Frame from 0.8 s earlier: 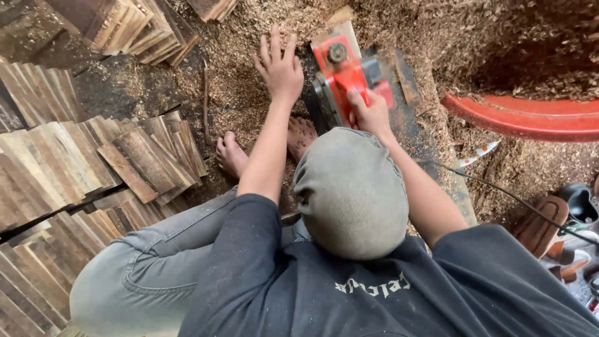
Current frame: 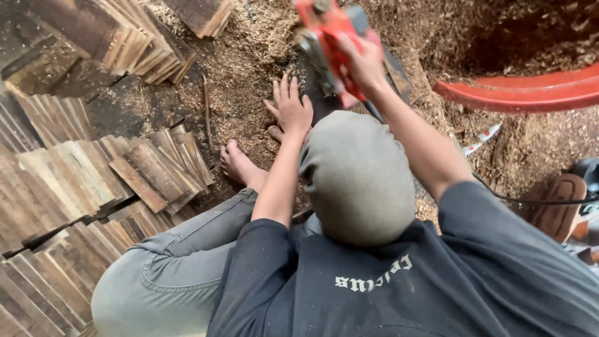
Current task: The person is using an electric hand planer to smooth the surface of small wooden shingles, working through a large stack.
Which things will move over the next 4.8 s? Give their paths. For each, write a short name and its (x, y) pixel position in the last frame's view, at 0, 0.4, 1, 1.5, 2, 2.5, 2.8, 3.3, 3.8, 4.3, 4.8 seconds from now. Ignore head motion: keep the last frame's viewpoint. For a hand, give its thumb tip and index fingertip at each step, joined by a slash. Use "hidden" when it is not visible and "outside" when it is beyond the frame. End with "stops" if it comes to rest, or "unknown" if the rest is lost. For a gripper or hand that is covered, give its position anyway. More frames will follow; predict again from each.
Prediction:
red electric hand planer: (335, 45) (401, 124) (353, 74) (332, 32) (348, 100) (314, 50) (314, 41) (398, 114) (394, 113) (366, 90) (327, 38)
small wooden shingle: (319, 41) (319, 41) (319, 41) (319, 41) (319, 41) (319, 41) (319, 41) (319, 41) (331, 67) (324, 53) (324, 53)
left hand: (307, 98)/(298, 79) (335, 98)/(319, 65) (316, 94)/(301, 74) (323, 92)/(302, 72) (289, 70)/(302, 46) (290, 98)/(281, 75) (305, 101)/(296, 80) (337, 91)/(333, 69) (315, 63)/(310, 46) (310, 86)/(294, 65) (325, 98)/(304, 78)
right hand: (337, 37)/(340, 55) (409, 132)/(401, 150) (355, 75)/(357, 96) (327, 1)/(326, 28) (352, 114)/(354, 125) (312, 36)/(316, 61) (310, 14)/(315, 42) (408, 120)/(400, 137) (402, 123)/(396, 133) (368, 104)/(368, 120) (324, 12)/(324, 38)

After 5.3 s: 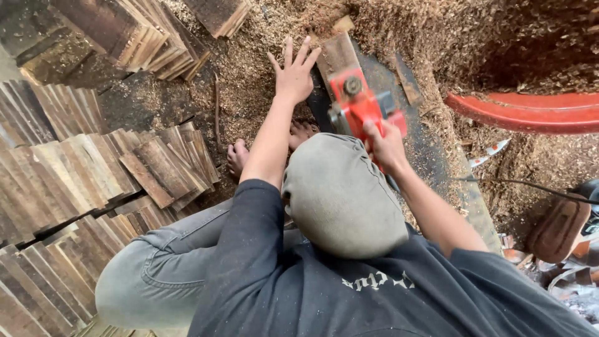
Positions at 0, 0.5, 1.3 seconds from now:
red electric hand planer: (363, 109) (333, 75) (410, 85)
left hand: (300, 76)/(318, 48) (287, 97)/(278, 70) (351, 104)/(335, 66)
right hand: (365, 118)/(366, 136) (331, 70)/(332, 90) (409, 103)/(411, 105)

